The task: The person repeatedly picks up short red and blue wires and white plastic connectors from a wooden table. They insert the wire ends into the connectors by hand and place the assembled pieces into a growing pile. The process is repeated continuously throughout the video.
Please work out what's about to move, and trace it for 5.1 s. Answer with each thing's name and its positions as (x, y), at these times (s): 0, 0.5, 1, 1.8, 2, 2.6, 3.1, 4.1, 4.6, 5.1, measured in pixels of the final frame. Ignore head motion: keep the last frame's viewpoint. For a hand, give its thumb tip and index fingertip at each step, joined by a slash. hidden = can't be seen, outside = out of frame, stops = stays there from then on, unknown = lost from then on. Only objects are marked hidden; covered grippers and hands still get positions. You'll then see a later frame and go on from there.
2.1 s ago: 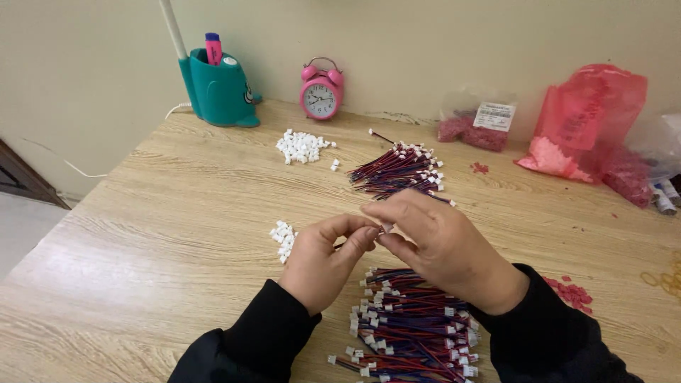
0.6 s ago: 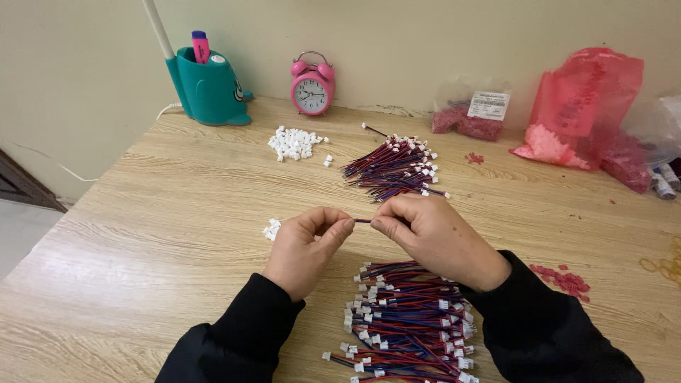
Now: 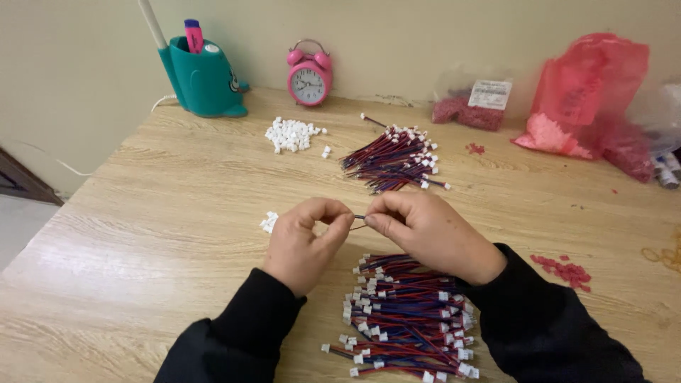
left hand: (349, 216)/(350, 214) (312, 222)/(311, 213) (324, 243)/(321, 235) (343, 208)/(350, 215) (343, 207)/(350, 217) (341, 208)/(350, 217) (344, 208)/(352, 217) (350, 210)/(355, 211) stops
right hand: (370, 216)/(362, 217) (372, 220)/(370, 222) (369, 221)/(368, 224) (371, 218)/(373, 226) (370, 218)/(374, 226) (369, 221)/(375, 228) (370, 223)/(375, 230) (369, 222)/(371, 227) (370, 226)/(369, 229) (368, 226)/(365, 232)

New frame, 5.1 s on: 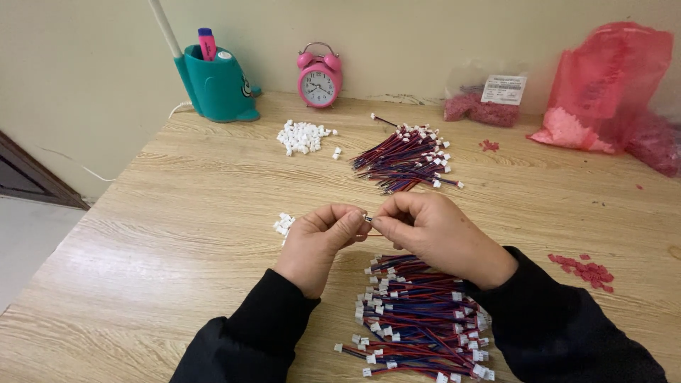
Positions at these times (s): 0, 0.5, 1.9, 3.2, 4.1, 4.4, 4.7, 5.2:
left hand: (362, 212)/(365, 213) (363, 213)/(366, 215) (353, 209)/(359, 211) (355, 211)/(362, 209) (351, 209)/(361, 209) (350, 209)/(360, 209) (353, 210)/(361, 209) (348, 207)/(355, 208)
right hand: (378, 224)/(375, 230) (372, 220)/(373, 225) (382, 210)/(377, 219) (375, 221)/(380, 226) (375, 217)/(378, 223) (377, 217)/(380, 224) (374, 219)/(379, 225) (366, 218)/(365, 215)

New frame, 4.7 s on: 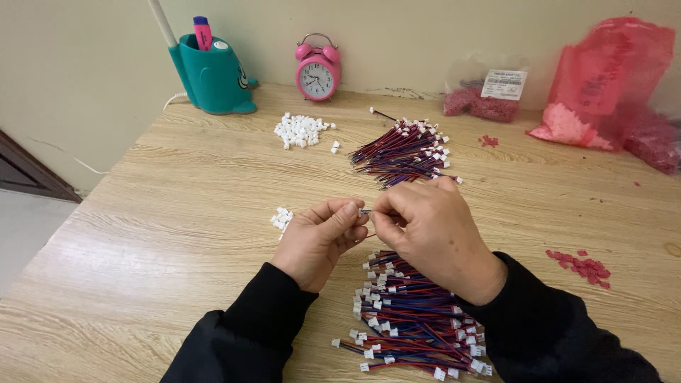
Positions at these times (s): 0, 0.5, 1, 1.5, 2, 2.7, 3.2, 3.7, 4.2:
left hand: (353, 205)/(361, 204) (347, 202)/(355, 202) (343, 198)/(351, 198) (344, 200)/(352, 201) (348, 202)/(357, 203) (350, 204)/(358, 203) (358, 210)/(361, 210) (412, 260)/(401, 231) (384, 237)/(391, 217)
right hand: (374, 213)/(379, 220) (366, 212)/(365, 209) (360, 229)/(368, 225) (365, 215)/(364, 221) (375, 214)/(381, 224) (374, 213)/(378, 223) (374, 217)/(376, 221) (441, 181)/(443, 177) (443, 175)/(443, 180)

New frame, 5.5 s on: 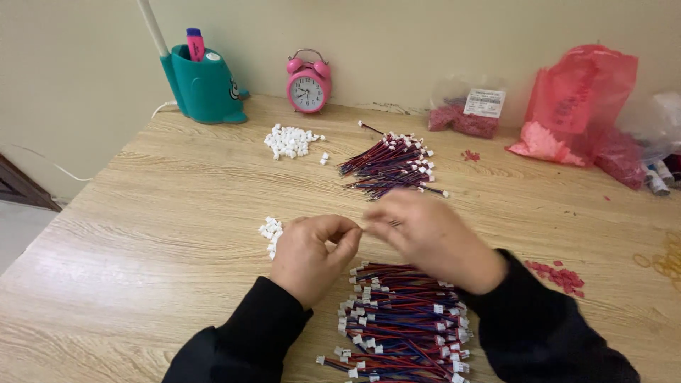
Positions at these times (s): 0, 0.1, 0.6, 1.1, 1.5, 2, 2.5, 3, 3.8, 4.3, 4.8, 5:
short red and blue wire: (375, 226) (362, 227) (365, 220) (363, 220) (362, 217) (363, 214) (358, 221) (364, 233) stops
left hand: (359, 234)/(362, 234) (358, 230)/(362, 230) (353, 222)/(354, 221) (352, 219)/(353, 220) (346, 216)/(351, 220) (344, 216)/(352, 219) (344, 216)/(347, 219) (297, 211)/(295, 203) (332, 217)/(340, 207) (343, 226)/(350, 212) stops
right hand: (371, 225)/(361, 221) (367, 226)/(362, 229) (372, 216)/(373, 225) (371, 216)/(372, 227) (369, 211)/(368, 222) (367, 202)/(365, 211) (360, 217)/(354, 218) (366, 224)/(365, 228) (367, 225)/(365, 230) (366, 229)/(365, 234) stops

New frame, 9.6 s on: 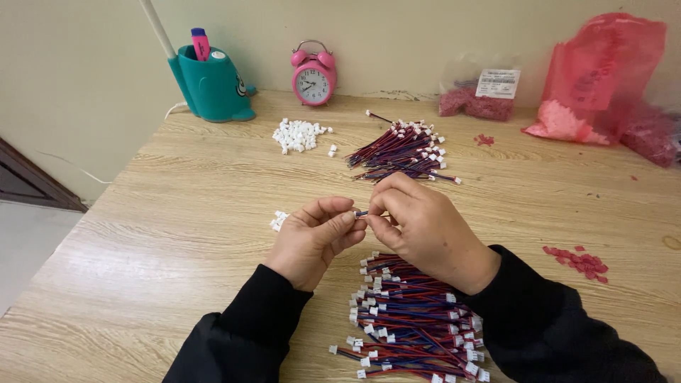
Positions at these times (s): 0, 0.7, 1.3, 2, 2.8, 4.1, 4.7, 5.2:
short red and blue wire: (366, 214) (365, 218) (347, 216) (342, 221) hidden hidden hidden hidden
short red and blue wire: (445, 177) (445, 177) (445, 177) (445, 177) (444, 167) (371, 211) (366, 206) (363, 206)
left hand: (351, 216)/(350, 204) (353, 220)/(351, 207) (342, 221)/(333, 209) (329, 224)/(319, 215) (397, 252)/(407, 236) (358, 213)/(361, 212) (354, 205)/(353, 202) (355, 204)/(355, 204)
right hand: (371, 213)/(379, 220) (368, 217)/(376, 220) (347, 221)/(357, 222) (340, 220)/(357, 221) (450, 167)/(450, 162) (374, 201)/(374, 201) (374, 203)/(377, 210) (369, 204)/(364, 206)

